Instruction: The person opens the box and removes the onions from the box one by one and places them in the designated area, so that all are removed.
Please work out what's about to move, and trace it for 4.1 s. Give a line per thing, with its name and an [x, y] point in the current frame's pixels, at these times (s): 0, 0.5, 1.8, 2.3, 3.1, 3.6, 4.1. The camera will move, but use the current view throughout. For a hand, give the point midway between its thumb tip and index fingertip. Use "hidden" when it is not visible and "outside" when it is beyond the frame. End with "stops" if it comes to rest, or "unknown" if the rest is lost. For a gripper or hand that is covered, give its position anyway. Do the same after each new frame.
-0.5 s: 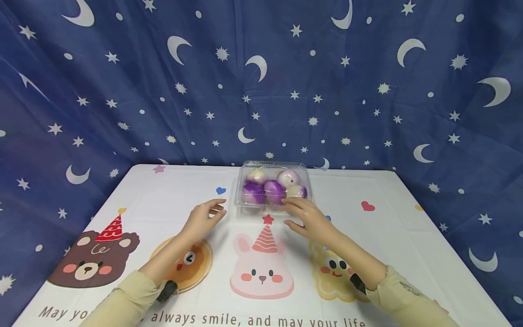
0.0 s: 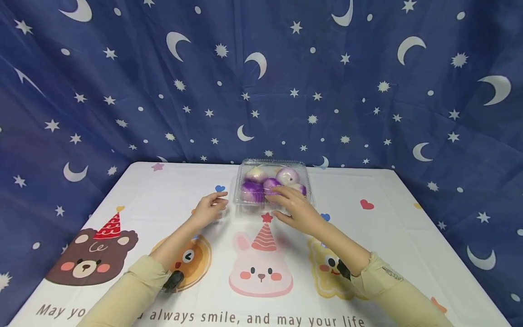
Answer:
left hand: [225, 196] [225, 194] [235, 197] [237, 198] [236, 199] stops
right hand: [268, 204] [253, 199] [238, 202] [235, 199] [242, 198] [248, 196] [264, 193]

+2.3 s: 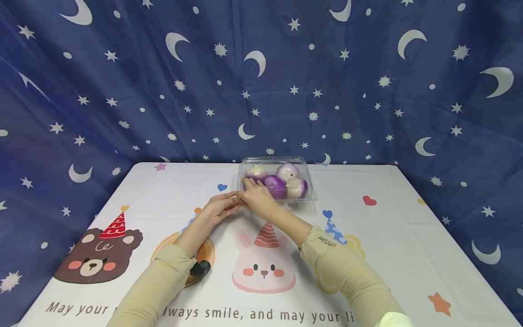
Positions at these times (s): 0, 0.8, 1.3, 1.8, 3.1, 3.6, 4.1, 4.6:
left hand: [239, 196] [238, 198] [238, 198] [234, 197] [238, 201] [253, 206] [277, 208] [299, 202]
right hand: [237, 197] [243, 197] [249, 194] [265, 190] [309, 196] stops

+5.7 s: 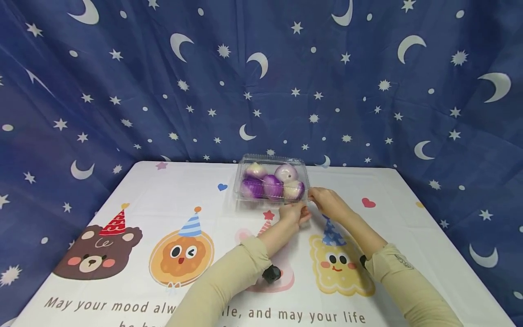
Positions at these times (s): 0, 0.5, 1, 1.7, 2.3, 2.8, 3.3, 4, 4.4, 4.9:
clear plastic clamshell box: [271, 181] [269, 178] [269, 179] [269, 180] [270, 181] [273, 182] [273, 187] stops
pale white and purple onion: [294, 190] [294, 190] [294, 190] [294, 190] [294, 190] [294, 190] [294, 199] [295, 213] stops
left hand: [305, 203] [308, 203] [307, 202] [273, 197] [242, 198] [242, 202] [240, 212] [237, 226] [237, 227] [234, 221]
right hand: [308, 199] [307, 196] [307, 190] [308, 186] [311, 181] [315, 175] [316, 169] [322, 150] [320, 147] [316, 152]

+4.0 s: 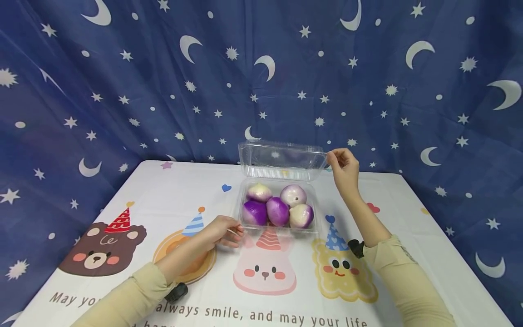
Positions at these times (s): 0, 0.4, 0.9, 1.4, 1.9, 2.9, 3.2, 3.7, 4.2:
left hand: [241, 227] [240, 229] [238, 222] [237, 218] [237, 215] [239, 222] [241, 222] [240, 219] [242, 216]
right hand: [328, 153] [325, 150] [322, 155] [318, 160] [317, 161] [309, 173] [310, 175] stops

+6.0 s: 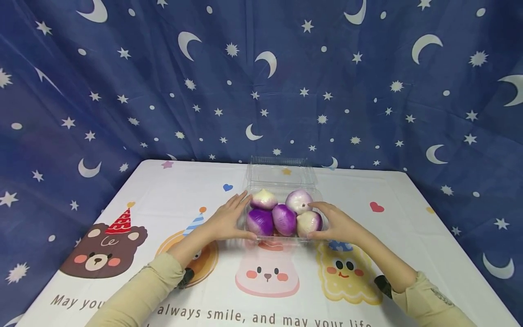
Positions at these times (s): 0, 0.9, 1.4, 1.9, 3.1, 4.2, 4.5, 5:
pale white and purple onion: [309, 223] [310, 223] [311, 222] [312, 222] [315, 209] [328, 192] [330, 187] [333, 185]
right hand: [308, 220] [309, 221] [310, 219] [312, 216] [318, 206] [329, 190] [332, 186] [335, 184]

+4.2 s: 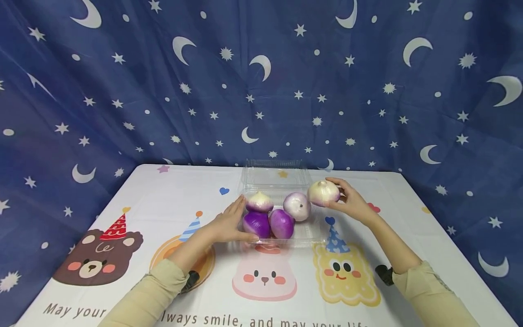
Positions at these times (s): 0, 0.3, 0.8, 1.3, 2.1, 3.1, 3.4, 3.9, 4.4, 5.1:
right hand: [325, 191] [327, 187] [330, 185] [330, 187] [331, 191] [328, 193] [329, 191] [330, 188] [330, 184] [313, 191]

